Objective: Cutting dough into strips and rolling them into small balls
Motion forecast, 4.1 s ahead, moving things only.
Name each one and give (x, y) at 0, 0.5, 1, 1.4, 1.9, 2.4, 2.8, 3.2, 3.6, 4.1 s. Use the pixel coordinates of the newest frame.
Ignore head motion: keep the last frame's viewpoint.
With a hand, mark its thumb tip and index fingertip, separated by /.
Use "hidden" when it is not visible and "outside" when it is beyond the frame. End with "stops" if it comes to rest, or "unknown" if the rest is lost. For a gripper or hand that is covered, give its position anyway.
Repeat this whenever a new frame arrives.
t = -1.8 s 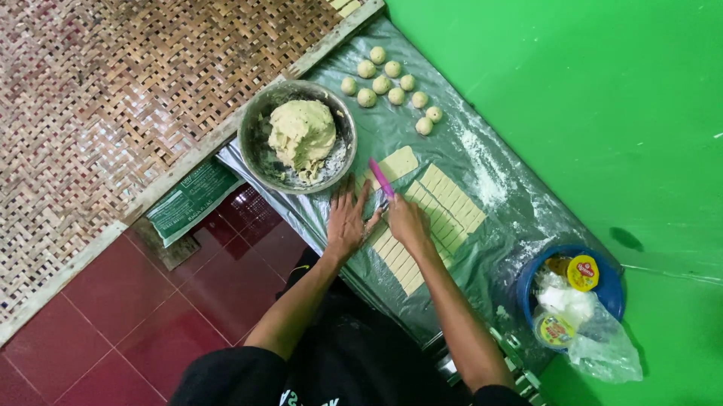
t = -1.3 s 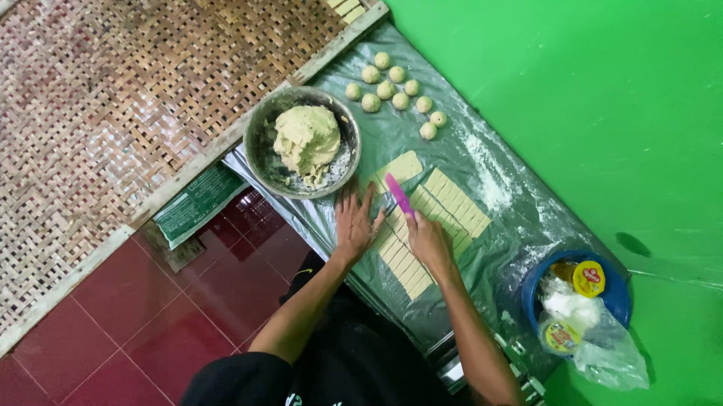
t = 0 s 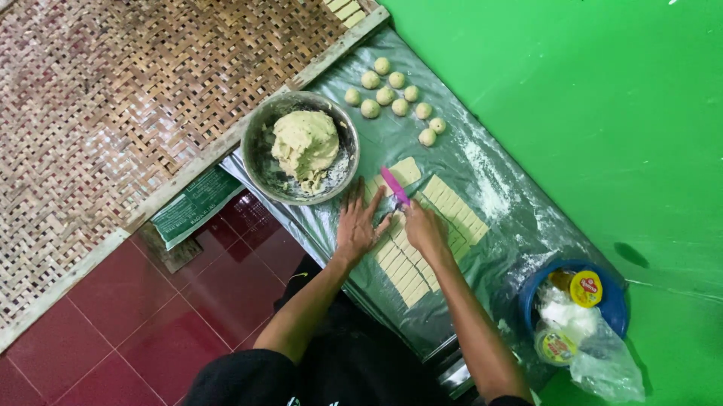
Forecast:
pink plastic spatula: (399, 193) (404, 201) (395, 194) (409, 210) (404, 186) (402, 184) (402, 182) (402, 186) (406, 192) (409, 177)
left hand: (393, 217)/(385, 185) (392, 216)/(383, 184) (391, 216)/(381, 184) (391, 216)/(380, 182) (392, 220)/(382, 186) (395, 221)/(383, 184) (395, 219)/(383, 184) (397, 223)/(382, 185) (393, 220)/(372, 184) (390, 220)/(368, 185)
right hand: (407, 210)/(405, 212) (413, 219)/(412, 220) (404, 211)/(403, 215) (417, 227)/(418, 230) (411, 202)/(413, 206) (412, 196)/(410, 202) (411, 198)/(409, 201) (412, 199)/(410, 204) (416, 209)/(415, 214) (416, 191)/(417, 199)

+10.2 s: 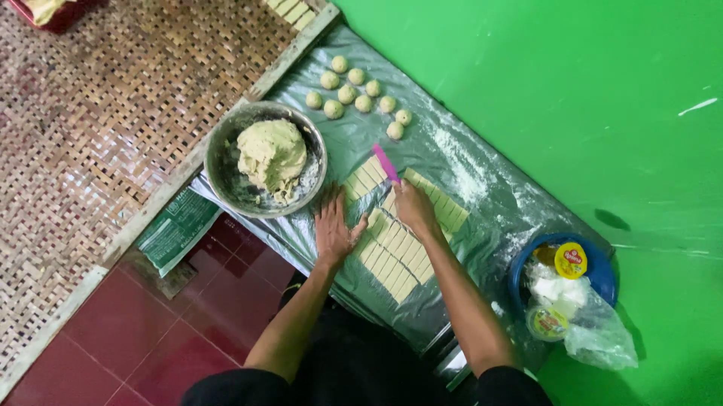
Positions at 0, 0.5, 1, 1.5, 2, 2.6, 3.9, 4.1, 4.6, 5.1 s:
pink plastic spatula: (389, 168) (395, 162) (392, 162) (387, 158) (403, 161) (400, 154) (399, 154) (358, 196) (346, 222) (314, 241)
left hand: (372, 213)/(343, 192) (368, 212)/(342, 188) (372, 210)/(343, 186) (370, 210)/(340, 187) (364, 210)/(342, 188) (364, 207)/(343, 185) (350, 209)/(334, 193) (344, 232)/(340, 206) (317, 258)/(321, 249) (264, 189)/(265, 173)
right hand: (394, 185)/(396, 190) (400, 179)/(405, 182) (399, 181)/(400, 183) (392, 176)/(394, 179) (405, 179)/(408, 187) (400, 169)/(403, 169) (387, 182)/(384, 184) (345, 235)/(346, 230) (334, 258)/(336, 253) (331, 261)/(331, 246)

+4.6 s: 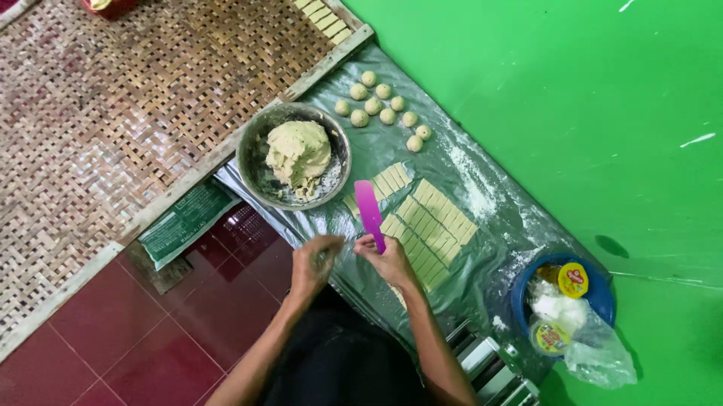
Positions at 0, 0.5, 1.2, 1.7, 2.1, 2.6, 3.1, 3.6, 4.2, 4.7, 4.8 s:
pink plastic spatula: (371, 215) (333, 233) (482, 258) (479, 267) (471, 270) stops
small cut dough strip: (391, 223) (391, 223) (391, 223) (383, 223) (377, 224) (370, 224) (368, 224) (365, 223) (312, 92) (332, 54) (332, 54)
small cut dough strip: hidden hidden hidden hidden hidden (363, 218) (352, 210) (348, 204) hidden hidden hidden
left hand: (338, 248)/(344, 240) (297, 176)/(301, 161) (379, 242)/(384, 229) (382, 228)/(381, 220) (381, 224)/(377, 216) (362, 217)/(364, 215) (354, 214)/(359, 201) (348, 205)/(356, 202) (299, 110)/(306, 113) (327, 65)/(328, 71) (328, 70)/(329, 75)
right hand: (354, 251)/(356, 247) (347, 257)/(348, 242) (473, 285)/(476, 278) (446, 277)/(470, 272) (385, 233)/(388, 224) (378, 230)/(383, 224) (378, 232)/(383, 225) (373, 230)/(373, 217) (323, 93)/(330, 90) (336, 46)/(337, 43) (334, 43)/(334, 40)

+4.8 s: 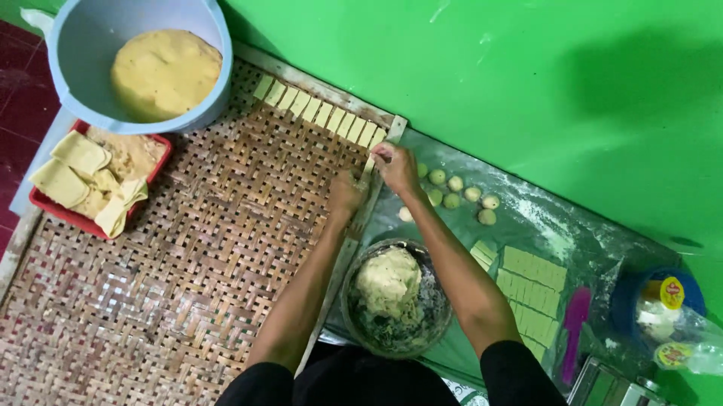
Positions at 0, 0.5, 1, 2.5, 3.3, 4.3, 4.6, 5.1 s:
small cut dough strip: hidden hidden hidden hidden (514, 336) (527, 360) (499, 359) (397, 269)
small cut dough strip: hidden hidden hidden hidden (515, 339) (525, 365) (487, 347) hidden
left hand: (366, 177)/(363, 177) (361, 189)/(355, 187) (354, 172)/(345, 160) (358, 196)/(355, 199) (509, 346)/(506, 331) (526, 363)/(522, 357) (485, 346)/(491, 338) (386, 290)/(387, 282)
right hand: (372, 156)/(371, 152) (377, 149)/(374, 146) (361, 178)/(363, 174) (475, 208)/(476, 202) (516, 339)/(519, 333) (526, 360)/(530, 357) (502, 351)/(498, 346) (404, 257)/(400, 248)

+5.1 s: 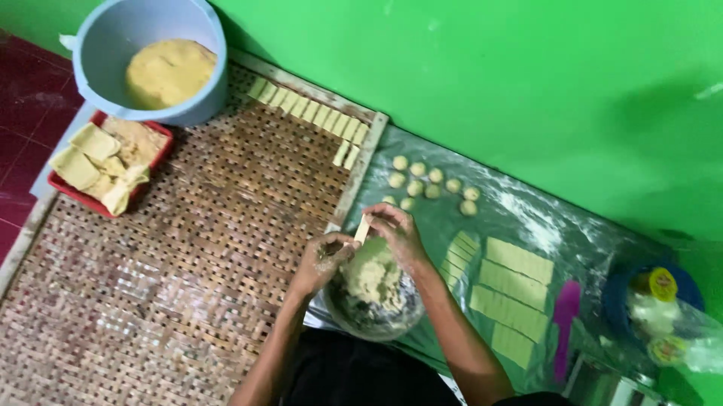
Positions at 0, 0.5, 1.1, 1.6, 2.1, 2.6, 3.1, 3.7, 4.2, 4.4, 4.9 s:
small cut dough strip: (363, 229) (321, 141) stops
small cut dough strip: hidden hidden hidden (306, 152) (314, 137) stops
left hand: (353, 250)/(355, 244) (313, 155)/(311, 156) (311, 163)/(304, 162) (305, 149)/(300, 133) (305, 142)/(299, 140) (314, 145)/(309, 143) (288, 144)/(303, 143) (435, 273)/(440, 268) (487, 330)/(488, 321) (485, 321)/(483, 313) (492, 311)/(484, 304)
right hand: (368, 216)/(366, 211) (328, 132)/(326, 128) (323, 130)/(325, 127) (336, 128)/(335, 124) (326, 135)/(323, 130) (320, 125)/(317, 120) (352, 126)/(353, 119) (480, 265)/(479, 260) (516, 321)/(514, 313) (510, 324)/(511, 310) (500, 315)/(503, 311)

